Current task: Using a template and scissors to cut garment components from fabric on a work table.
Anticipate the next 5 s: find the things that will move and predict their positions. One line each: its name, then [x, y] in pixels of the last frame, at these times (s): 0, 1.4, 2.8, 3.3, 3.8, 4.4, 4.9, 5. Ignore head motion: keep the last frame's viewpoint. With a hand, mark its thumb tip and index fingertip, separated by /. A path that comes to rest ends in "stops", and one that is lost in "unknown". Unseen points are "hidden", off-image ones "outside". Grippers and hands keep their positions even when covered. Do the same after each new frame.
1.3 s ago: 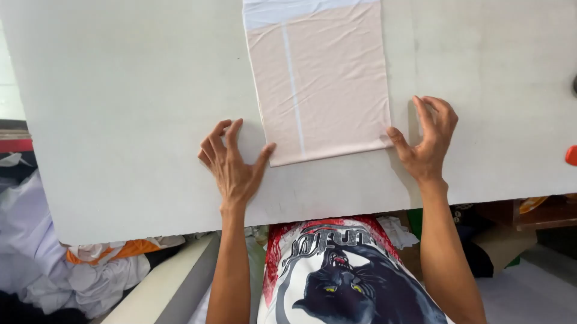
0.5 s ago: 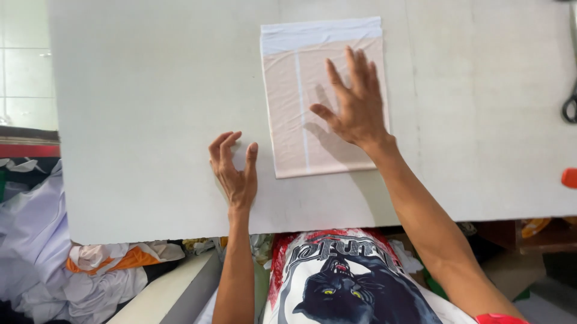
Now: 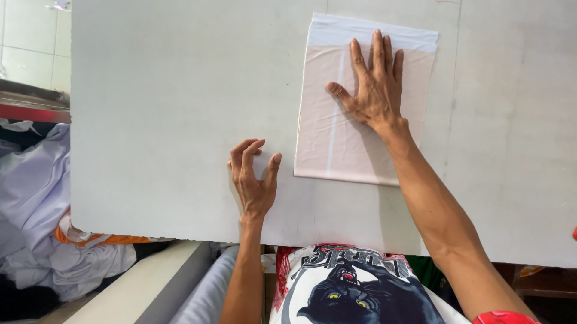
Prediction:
left hand: [277, 154]/[265, 143] [283, 153]/[274, 153] [368, 197]/[372, 199] [495, 222]/[479, 221] outside/[555, 138] outside/[551, 123] outside/[556, 125] outside/[554, 125]
right hand: [329, 86]/[353, 39] [338, 178]/[350, 143] [470, 229]/[477, 222] [553, 261]/[554, 270] outside outside outside outside

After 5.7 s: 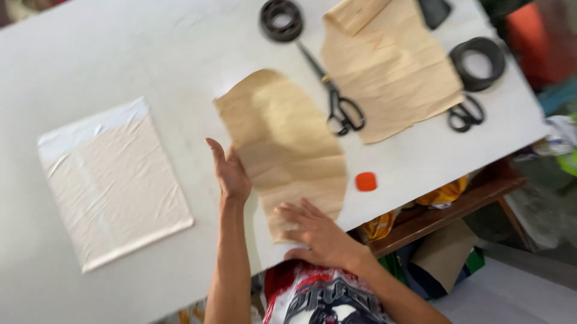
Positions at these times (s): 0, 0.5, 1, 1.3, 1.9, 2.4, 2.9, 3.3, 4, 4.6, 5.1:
curved brown paper sleeve template: [288, 153] [284, 163] [283, 178] [267, 188] [238, 212] [216, 225] [201, 236] [178, 236] [173, 264] [148, 282] [165, 289]
left hand: [208, 142]/[254, 132] [218, 125]/[218, 116] [215, 138]/[220, 135] [226, 166]/[231, 160] [176, 210]/[183, 202] [127, 232]/[142, 228] [96, 254]/[109, 248] [58, 293]/[48, 270] [31, 302]/[39, 299] outside/[20, 320] outside
right hand: [284, 257]/[279, 238] [290, 259]/[279, 256] [284, 272]/[280, 270] [256, 228]/[254, 225] [214, 206]/[220, 185] [217, 197]/[227, 194] [200, 219]/[209, 209] [163, 247]/[171, 224] [128, 266]/[142, 254] [108, 285]/[118, 277] [114, 299]/[128, 286]

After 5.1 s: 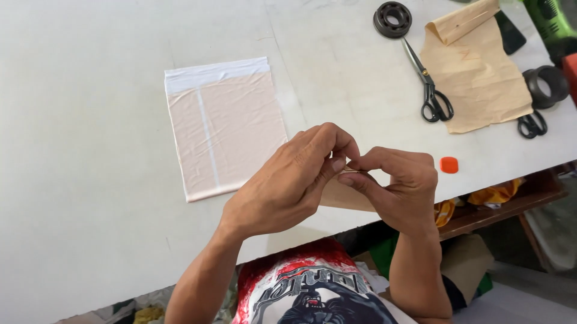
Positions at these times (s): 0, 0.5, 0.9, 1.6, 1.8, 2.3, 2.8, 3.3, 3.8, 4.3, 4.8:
curved brown paper sleeve template: [347, 192] [362, 206] [379, 183] [378, 167] [367, 161] [350, 166] [346, 174] [336, 180] [352, 196] [353, 184] [351, 166]
left hand: [336, 158]/[343, 165] [360, 163]/[368, 153] [380, 181]/[385, 157] [385, 147]/[382, 149] [378, 145]/[375, 144] [350, 157]/[361, 150] [353, 161]/[354, 154] [346, 157]/[347, 142] [351, 144]/[354, 134] [352, 151]/[355, 133] [350, 149]/[353, 135]
right hand: [341, 176]/[351, 169] [358, 177]/[367, 174] [375, 169]/[377, 166] [375, 157]/[377, 159] [368, 153]/[368, 155] [350, 161]/[346, 158] [349, 163]/[345, 162] [349, 164]/[349, 160] [349, 151]/[354, 147] [357, 144]/[359, 138] [361, 142]/[365, 143]

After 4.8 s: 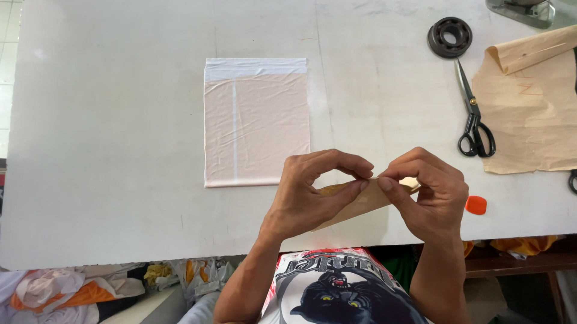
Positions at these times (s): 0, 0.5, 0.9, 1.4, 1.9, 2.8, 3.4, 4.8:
curved brown paper sleeve template: [362, 200] [366, 189] [364, 190] [366, 195] [367, 194] [359, 200] [353, 184] [373, 183]
left hand: [364, 184]/[369, 174] [369, 182]/[367, 174] [375, 185]/[370, 176] [363, 184]/[369, 179] [352, 193]/[352, 186] [322, 178]/[319, 176] [338, 214]/[316, 222] [346, 207]/[340, 216]
right hand: [378, 177]/[383, 178] [376, 178]/[383, 177] [374, 182]/[381, 174] [379, 184]/[386, 182] [396, 175]/[399, 174] [396, 161]/[400, 165] [388, 145]/[390, 151] [393, 130]/[394, 134]

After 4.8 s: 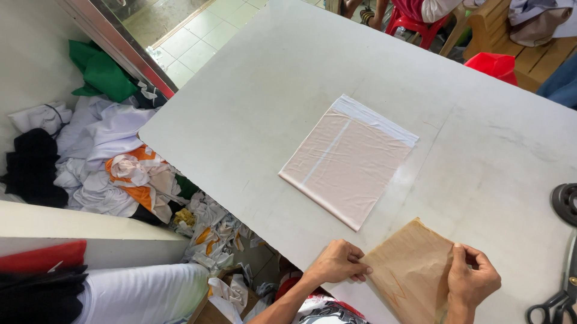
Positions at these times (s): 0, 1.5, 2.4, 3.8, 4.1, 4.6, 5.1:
curved brown paper sleeve template: [410, 273] [397, 268] [325, 176] [321, 171] stops
left hand: [372, 271]/[361, 274] [348, 261]/[344, 262] [288, 177]/[285, 182] [339, 186]/[339, 167] stops
right hand: [460, 245]/[458, 249] [448, 242]/[450, 244] [363, 152]/[362, 153] [350, 142]/[352, 142] [351, 143]/[352, 142] [341, 138]/[345, 131] [347, 149]/[352, 143]

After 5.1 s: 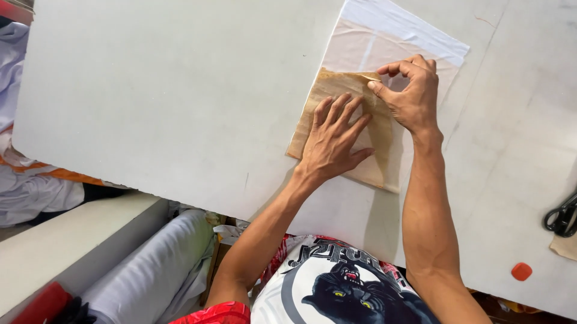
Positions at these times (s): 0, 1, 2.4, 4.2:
curved brown paper sleeve template: [343, 126] [343, 122] [344, 122] [363, 130]
left hand: [371, 149]/[368, 118] [382, 149]/[375, 122] [367, 153]/[378, 128] [344, 163]/[359, 95]
right hand: [371, 83]/[379, 72] [379, 72]/[380, 71] [378, 71]/[380, 71] [452, 122]/[512, 89]

